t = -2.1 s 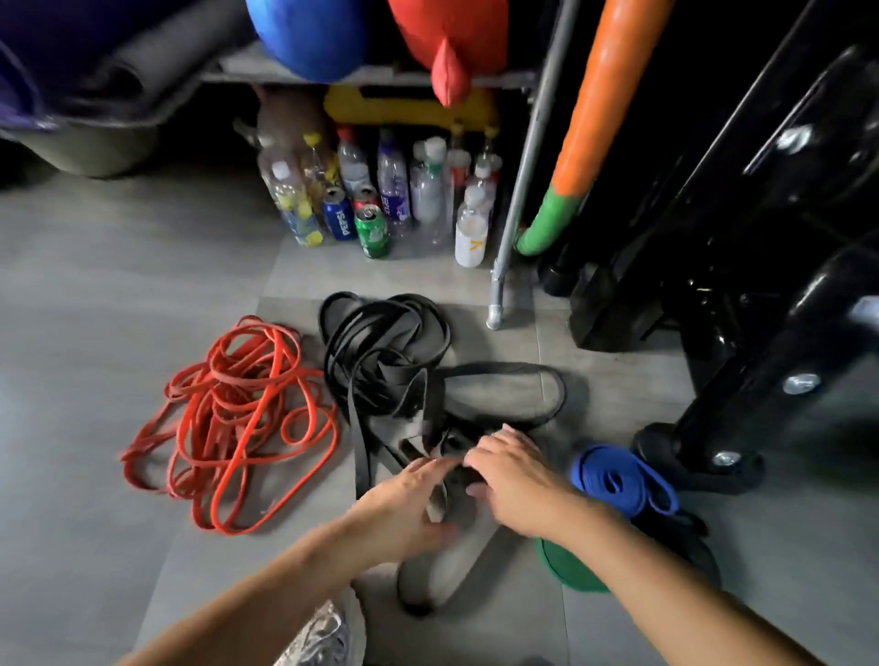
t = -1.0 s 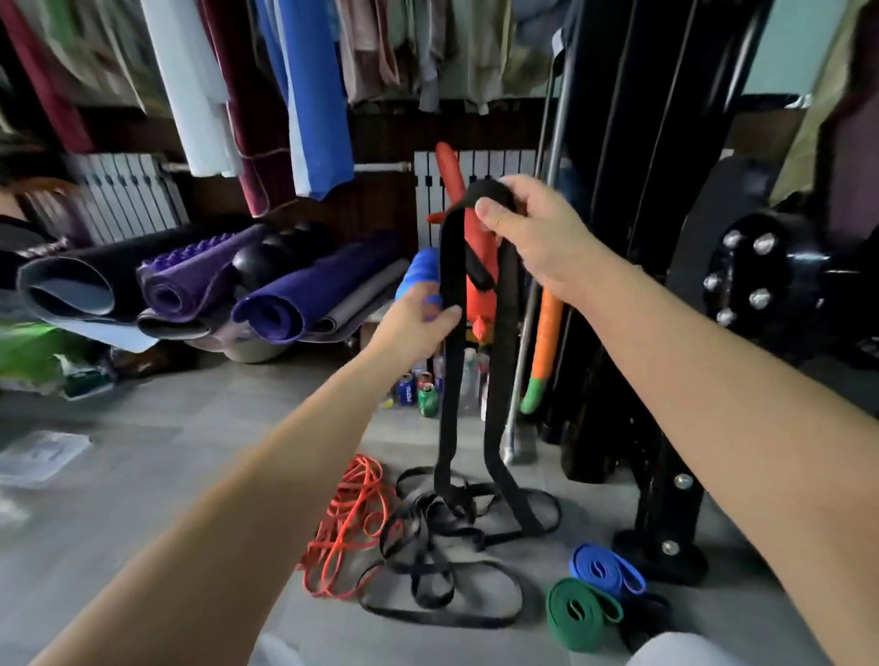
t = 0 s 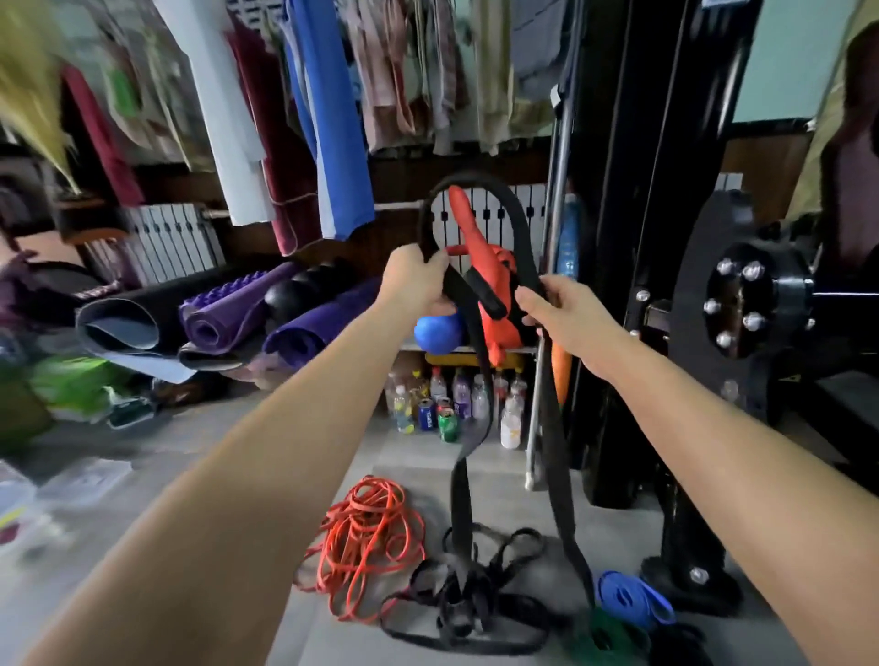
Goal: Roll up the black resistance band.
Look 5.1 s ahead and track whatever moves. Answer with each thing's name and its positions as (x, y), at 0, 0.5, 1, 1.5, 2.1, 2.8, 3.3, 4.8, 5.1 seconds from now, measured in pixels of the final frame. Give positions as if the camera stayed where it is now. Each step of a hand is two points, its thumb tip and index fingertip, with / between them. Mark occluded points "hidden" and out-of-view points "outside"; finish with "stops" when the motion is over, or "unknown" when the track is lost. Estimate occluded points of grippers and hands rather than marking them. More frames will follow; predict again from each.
wide black resistance band: (494, 343) (500, 433) (469, 352) (476, 436) (492, 425) (519, 391) (543, 394) (544, 512) (556, 524)
thin black resistance band: (470, 600) (470, 600) (470, 600) (470, 600) (470, 600) (484, 598) (478, 584) (449, 388) (454, 511)
left hand: (439, 255)/(446, 267) (400, 323)/(407, 331) (449, 417)/(438, 420) (523, 505)/(507, 479) (464, 372)/(472, 374) (488, 598)/(466, 590) (525, 570)/(522, 581) (487, 306)/(473, 316) (475, 442)/(466, 441)
right hand: (517, 290)/(516, 294) (487, 443)/(492, 444) (461, 222)/(472, 208) (439, 361)/(438, 369) (488, 462)/(530, 414) (520, 361)/(523, 360) (549, 379)/(551, 371) (560, 475)/(565, 494) (552, 478)/(569, 498)

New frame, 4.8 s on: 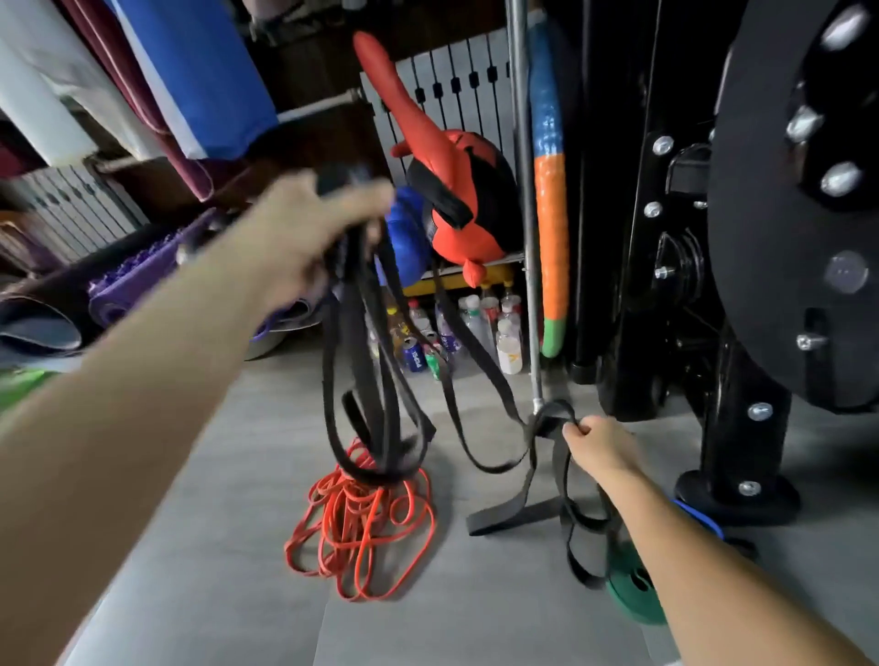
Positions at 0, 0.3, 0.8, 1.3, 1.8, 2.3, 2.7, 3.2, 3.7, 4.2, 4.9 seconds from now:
wide black resistance band: (556, 474) (575, 492) (568, 465) (485, 479) (498, 568) outside outside outside outside outside outside
thin black resistance band: (374, 357) (449, 481) outside stops
left hand: (401, 205)/(383, 228) (451, 403)/(441, 402) (504, 488)/(456, 434) (472, 515)/(444, 461) (388, 592)/(369, 599) outside outside outside outside outside outside
right hand: (572, 422)/(582, 448) (562, 429)/(587, 457) (557, 455)/(537, 413) (491, 414)/(434, 368) (557, 567)/(525, 513) outside outside outside outside outside outside

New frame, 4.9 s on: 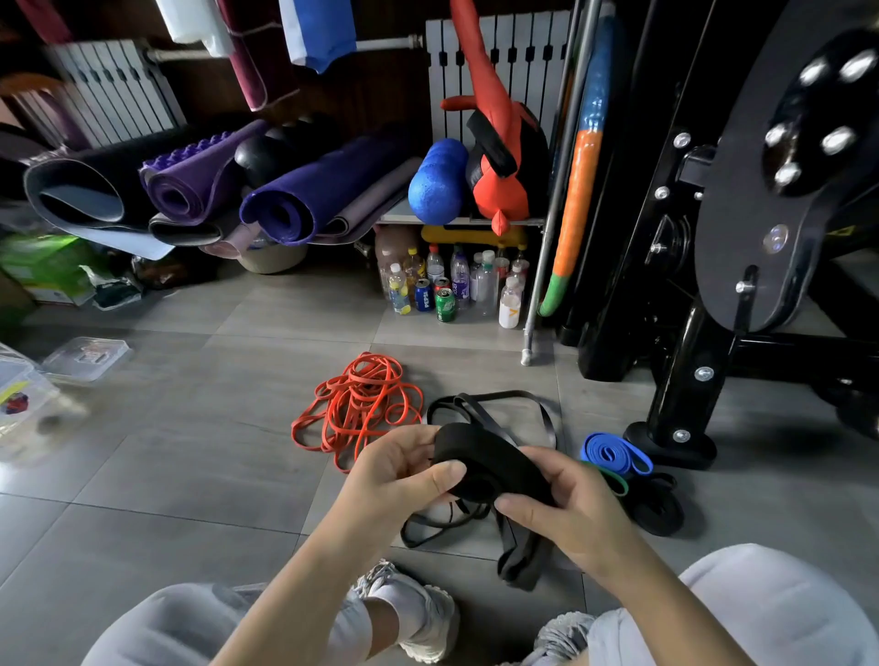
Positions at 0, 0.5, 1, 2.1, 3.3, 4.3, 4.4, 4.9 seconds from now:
wide black resistance band: (492, 470) (493, 457) (499, 474) (529, 493) (543, 485) (497, 220) (490, 170) (518, 220)
left hand: (472, 475)/(463, 441) (469, 467)/(478, 442) (483, 496)/(487, 441) (520, 516)/(519, 468) (524, 495)/(513, 451) (495, 219)/(500, 194) (488, 162)/(491, 148) (502, 203)/(521, 190)
right hand: (489, 509)/(487, 460) (480, 489)/(488, 460) (491, 496)/(501, 487) (516, 523)/(515, 485) (545, 523)/(541, 472) (581, 254)/(586, 226) (581, 178)/(584, 148) (551, 263)/(541, 225)

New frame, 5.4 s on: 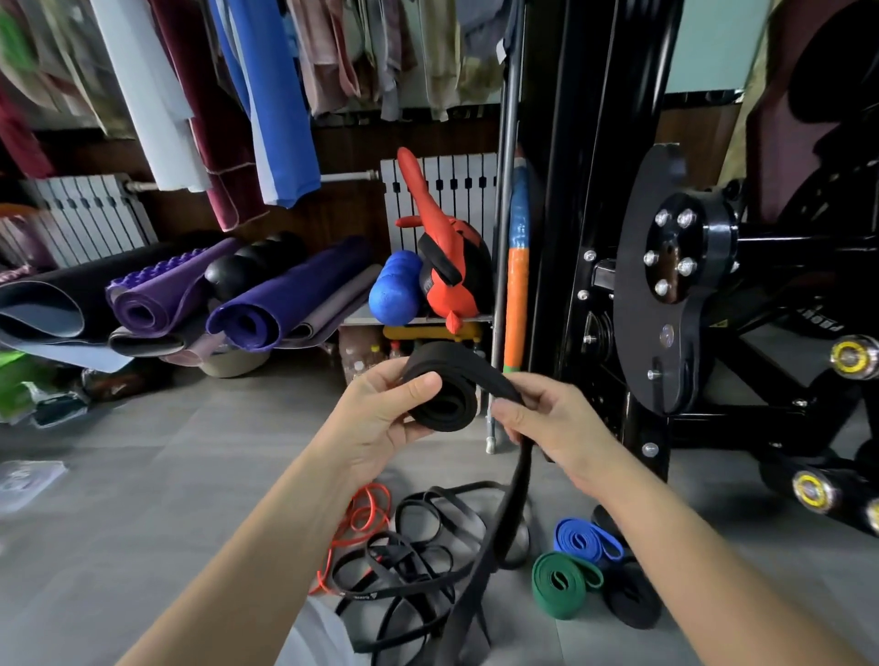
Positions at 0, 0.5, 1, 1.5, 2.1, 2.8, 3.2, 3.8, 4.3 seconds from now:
wide black resistance band: (446, 387) (479, 448) (472, 494) (463, 500) (479, 485) (470, 515) (479, 501) (483, 523) (481, 520)
left hand: (437, 381)/(449, 365) (477, 456)/(472, 412) (474, 508)/(472, 477) (468, 519)/(470, 486) (479, 499)/(475, 467) (463, 531)/(469, 494) (467, 519)/(465, 480) (485, 542)/(483, 508) (476, 547)/(473, 497)
right hand: (485, 408)/(475, 389) (491, 464)/(485, 435) (492, 525)/(484, 481) (490, 534)/(476, 489) (488, 510)/(487, 470) (499, 549)/(491, 502) (498, 527)/(494, 484) (502, 554)/(492, 504) (482, 549)/(474, 516)

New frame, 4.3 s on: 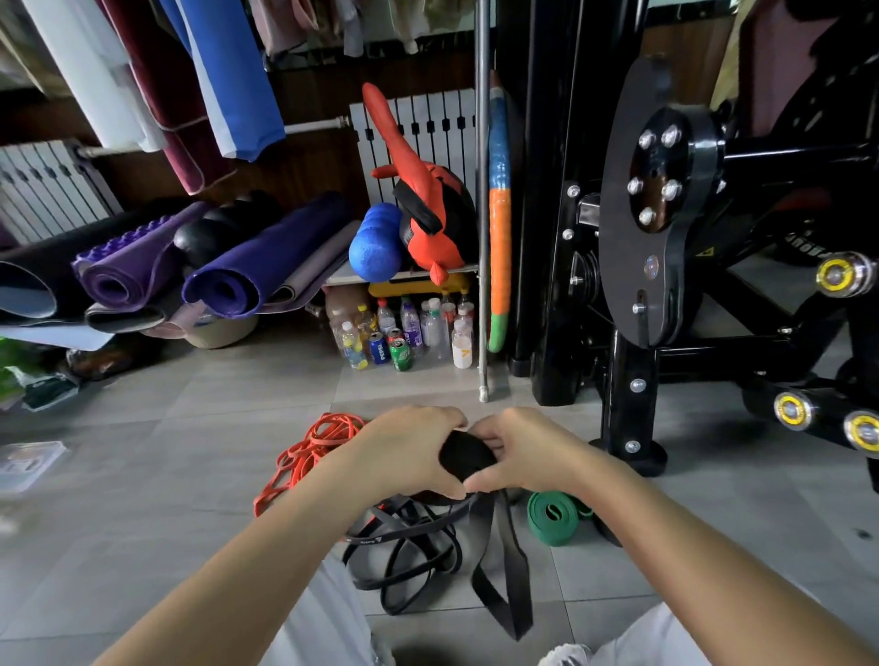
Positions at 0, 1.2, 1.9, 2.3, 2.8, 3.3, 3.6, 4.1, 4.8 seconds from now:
wide black resistance band: (467, 460) (318, 344) (443, 423) (435, 437) (460, 460) (444, 450) (453, 468) (445, 459) (448, 467)
left hand: (463, 485)/(459, 439) (313, 335)/(309, 320) (455, 432)/(441, 406) (434, 446)/(435, 419) (451, 490)/(442, 451) (439, 472)/(433, 443) (454, 495)/(450, 443) (449, 467)/(448, 430) (447, 489)/(429, 458)
right hand: (468, 487)/(460, 457) (601, 503)/(599, 515) (461, 452)/(452, 404) (449, 467)/(446, 419) (457, 485)/(454, 451) (472, 489)/(465, 451) (456, 498)/(454, 472) (478, 492)/(464, 450) (461, 493)/(449, 452)

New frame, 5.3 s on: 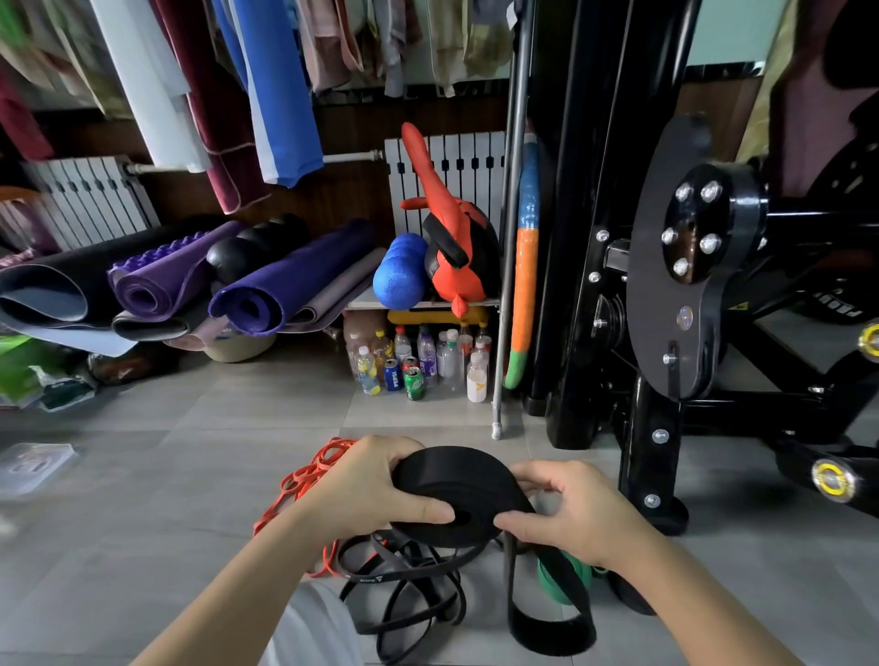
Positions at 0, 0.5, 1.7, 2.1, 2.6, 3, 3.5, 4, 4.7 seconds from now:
wide black resistance band: (460, 497) (473, 503) (484, 515) (475, 492) (475, 505) (469, 502) (516, 468) (598, 523) (612, 627)
left hand: (456, 515)/(448, 479) (466, 536)/(467, 471) (471, 544)/(452, 501) (463, 518)/(457, 478) (480, 534)/(462, 491) (462, 499)/(455, 468) (509, 454)/(504, 446) (593, 510)/(586, 514) (594, 621)/(589, 622)
right hand: (493, 517)/(484, 480) (489, 527)/(476, 485) (478, 535)/(472, 489) (501, 524)/(486, 466) (471, 526)/(467, 489) (523, 486)/(521, 448) (536, 475)/(559, 434) (599, 513)/(623, 503) (618, 627)/(638, 628)

